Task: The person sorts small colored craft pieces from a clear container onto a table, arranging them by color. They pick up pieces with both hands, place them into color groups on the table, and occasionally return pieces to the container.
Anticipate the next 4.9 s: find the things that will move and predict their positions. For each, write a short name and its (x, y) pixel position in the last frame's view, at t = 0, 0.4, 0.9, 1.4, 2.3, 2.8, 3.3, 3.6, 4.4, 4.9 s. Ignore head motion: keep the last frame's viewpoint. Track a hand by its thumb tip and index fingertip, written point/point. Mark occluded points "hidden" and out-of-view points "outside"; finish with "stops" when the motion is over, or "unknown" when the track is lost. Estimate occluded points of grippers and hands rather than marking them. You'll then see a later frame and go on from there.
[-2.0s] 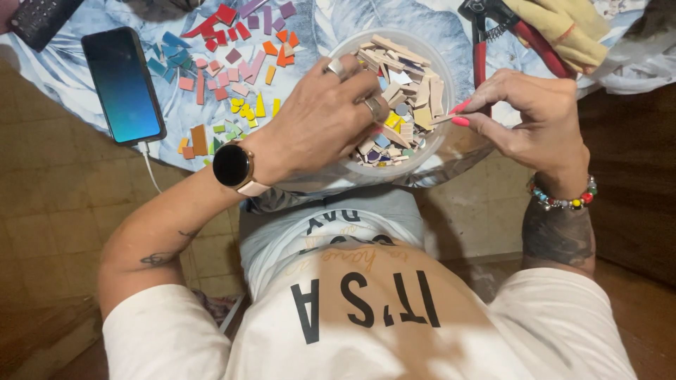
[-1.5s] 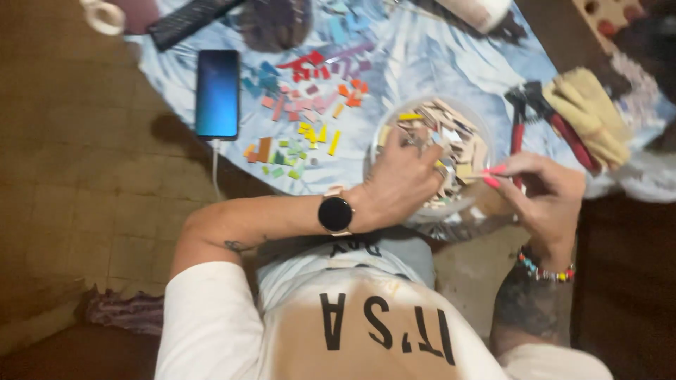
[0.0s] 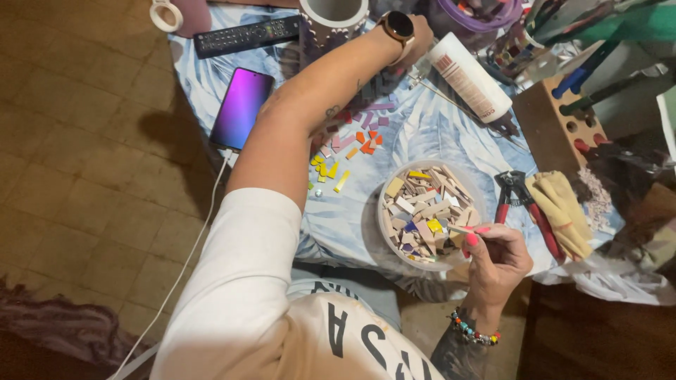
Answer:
long gray-green tile shard with beige edge: (461, 229) (455, 229) (473, 245) (437, 254) (422, 222) (442, 253) (412, 242) (421, 210) (441, 229) (467, 250)
left hand: (391, 66)/(405, 48) (474, 33)/(480, 42) (384, 251)/(379, 233) (417, 266)/(404, 217) (419, 259)/(400, 242) (406, 263)/(383, 234) (410, 257)/(385, 241) (409, 258)/(384, 245) (418, 238)/(420, 194) (414, 244)/(410, 241)
right hand: (470, 233)/(482, 235) (467, 231)/(474, 233) (486, 246)/(502, 247) (445, 260)/(447, 255) (429, 229)/(434, 225) (457, 260)/(455, 258) (421, 245)/(423, 238) (428, 214)/(431, 213) (449, 232)/(453, 227) (480, 251)/(488, 253)

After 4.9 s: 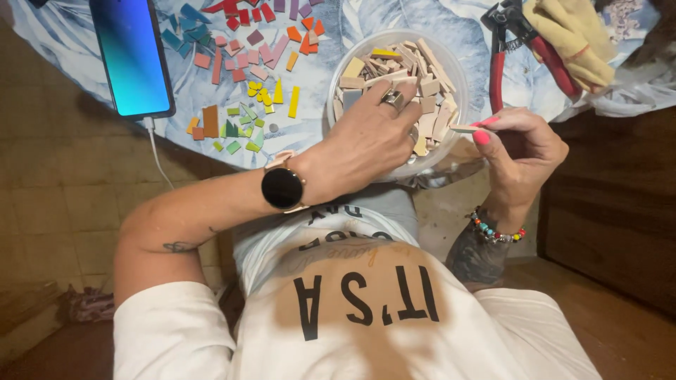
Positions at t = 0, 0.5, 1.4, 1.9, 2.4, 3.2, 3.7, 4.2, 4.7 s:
long gray-green tile shard with beige edge: (463, 130) (469, 158) (492, 119) (492, 115) (478, 106) (432, 88) (402, 76) (462, 119) (453, 132)
dark blue tile piece: hidden (414, 115) (152, 11) (188, 8) hidden hidden hidden hidden hidden
left hand: (399, 142)/(394, 139) (409, 118)/(423, 76) outside outside unknown
right hand: (477, 127)/(488, 124) (483, 159)/(492, 158) (500, 123)/(511, 124) (499, 116)/(515, 120) (487, 105)/(500, 105) (424, 132)/(423, 132) (419, 74)/(415, 67) (475, 116)/(480, 113) (466, 132)/(473, 127)

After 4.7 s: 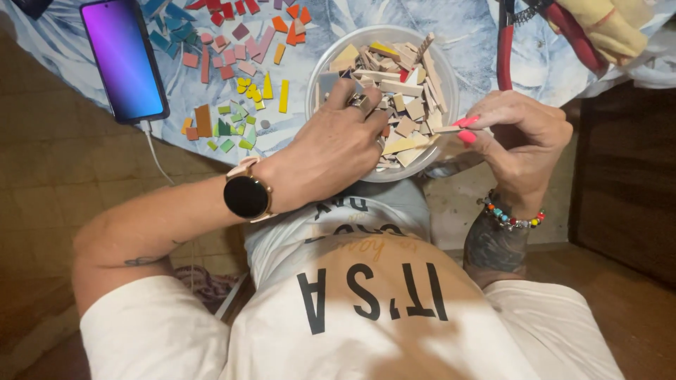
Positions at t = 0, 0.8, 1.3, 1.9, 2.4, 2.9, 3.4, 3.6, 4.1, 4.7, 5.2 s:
long gray-green tile shard with beige edge: (447, 130) (457, 103) (470, 81) (465, 80) (463, 86) (469, 68) (469, 72) (460, 78) (439, 89) (416, 101) (453, 98)
left hand: (368, 147)/(366, 139) (313, 171)/(330, 161) (175, 149)/(169, 147) (174, 151)/(174, 150) (153, 164)/(127, 163) (341, 295)/(381, 282) (358, 273)/(388, 267) (376, 276)/(401, 272) (327, 173)/(350, 171) (336, 178)/(357, 168) (398, 143)/(397, 141)
right hand: (460, 130)/(469, 123) (463, 105)/(480, 101) (470, 86)/(469, 105) (463, 89)/(467, 87) (466, 92)/(476, 86) (469, 81)/(488, 74) (469, 75)/(491, 73) (460, 87)/(480, 80) (457, 146)/(437, 136) (464, 94)/(429, 87) (464, 95)/(468, 92)

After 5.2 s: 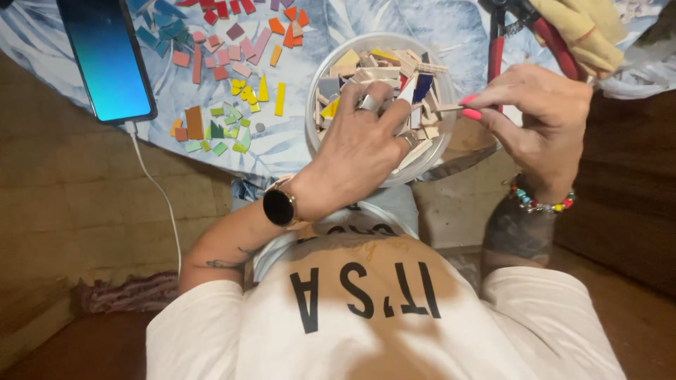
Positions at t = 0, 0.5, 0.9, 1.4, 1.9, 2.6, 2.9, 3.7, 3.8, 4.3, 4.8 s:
long gray-green tile shard with beige edge: (450, 108) (456, 98) (446, 89) (430, 91) (428, 92) (421, 94) (420, 94) (427, 91) (427, 92) (425, 91) (450, 103)
small mint tile piece: hidden hidden hidden hidden (236, 153) (251, 164) (245, 165) (196, 146) (190, 143) stops
left hand: (393, 150)/(392, 148) (397, 153)/(417, 142) (236, 162)/(241, 147) (215, 164)/(224, 133) (232, 171)/(230, 134) (246, 179)/(248, 150) (235, 177)/(245, 151) (173, 140)/(174, 138) (163, 145)/(176, 146) (163, 151)/(184, 154) (349, 150)/(345, 142)
right hand: (461, 106)/(465, 102) (460, 100)/(469, 100) (450, 95)/(461, 92) (434, 100)/(450, 96) (434, 100)/(448, 95) (426, 101)/(441, 100) (424, 104)/(440, 101) (433, 100)/(449, 98) (432, 100)/(448, 96) (432, 99)/(446, 97) (456, 109)/(463, 107)

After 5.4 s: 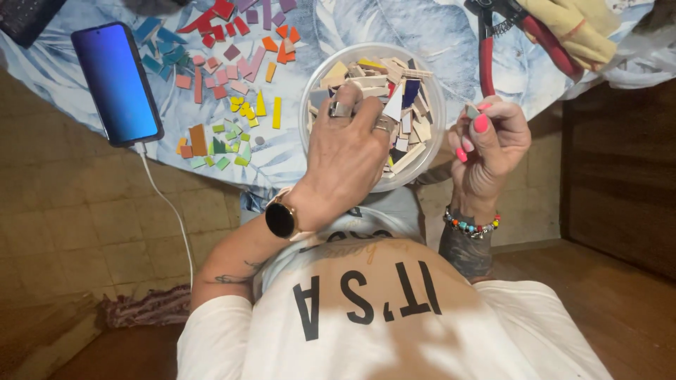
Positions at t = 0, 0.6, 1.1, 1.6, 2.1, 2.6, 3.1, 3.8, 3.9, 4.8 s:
long gray-green tile shard with beige edge: (472, 112) (464, 111) (484, 115) (439, 143) (413, 130) (388, 117) (427, 114) (456, 126) (458, 125) (448, 122)
lime green triangular tile piece: hidden hidden hidden hidden hidden (396, 164) hidden hidden hidden (356, 100)
left hand: (388, 128)/(383, 134) (300, 154)/(284, 164) (404, 133)/(391, 138) (374, 141)/(384, 132) (404, 189)/(392, 171) (369, 183)/(353, 179) (381, 168)/(385, 164) (391, 157)/(379, 153) (383, 136)/(377, 133) (356, 118)/(355, 90)
right hand: (481, 117)/(483, 115) (474, 118)/(476, 118) (492, 121)/(495, 120) (458, 145)/(453, 137) (415, 156)/(409, 143) (401, 110)/(394, 106) (442, 112)/(445, 101) (467, 121)/(474, 115) (468, 123)/(475, 115) (457, 122)/(461, 119)

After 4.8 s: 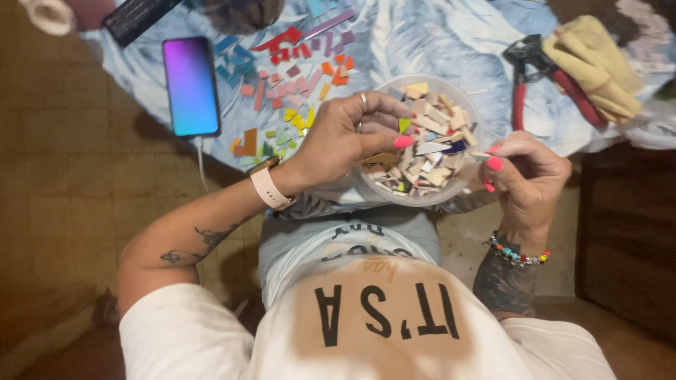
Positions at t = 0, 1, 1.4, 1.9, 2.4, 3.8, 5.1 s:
long gray-green tile shard with beige edge: (481, 155) (505, 153) (513, 151) (519, 160) (517, 168) (527, 174) (518, 171)
lime green triangular tile piece: (405, 125) (258, 139) hidden hidden hidden hidden hidden
left hand: (404, 139)/(406, 115) (254, 141)/(258, 135) (269, 135)/(264, 121) (404, 166)/(417, 152) (429, 178)/(435, 176) (433, 173)/(435, 160) (412, 170)/(418, 161)
right hand: (490, 156)/(492, 154) (504, 159)/(510, 154) (517, 156)/(521, 154) (523, 162)/(526, 160) (522, 170)/(521, 167) (534, 179)/(535, 176) (524, 175)/(524, 171)

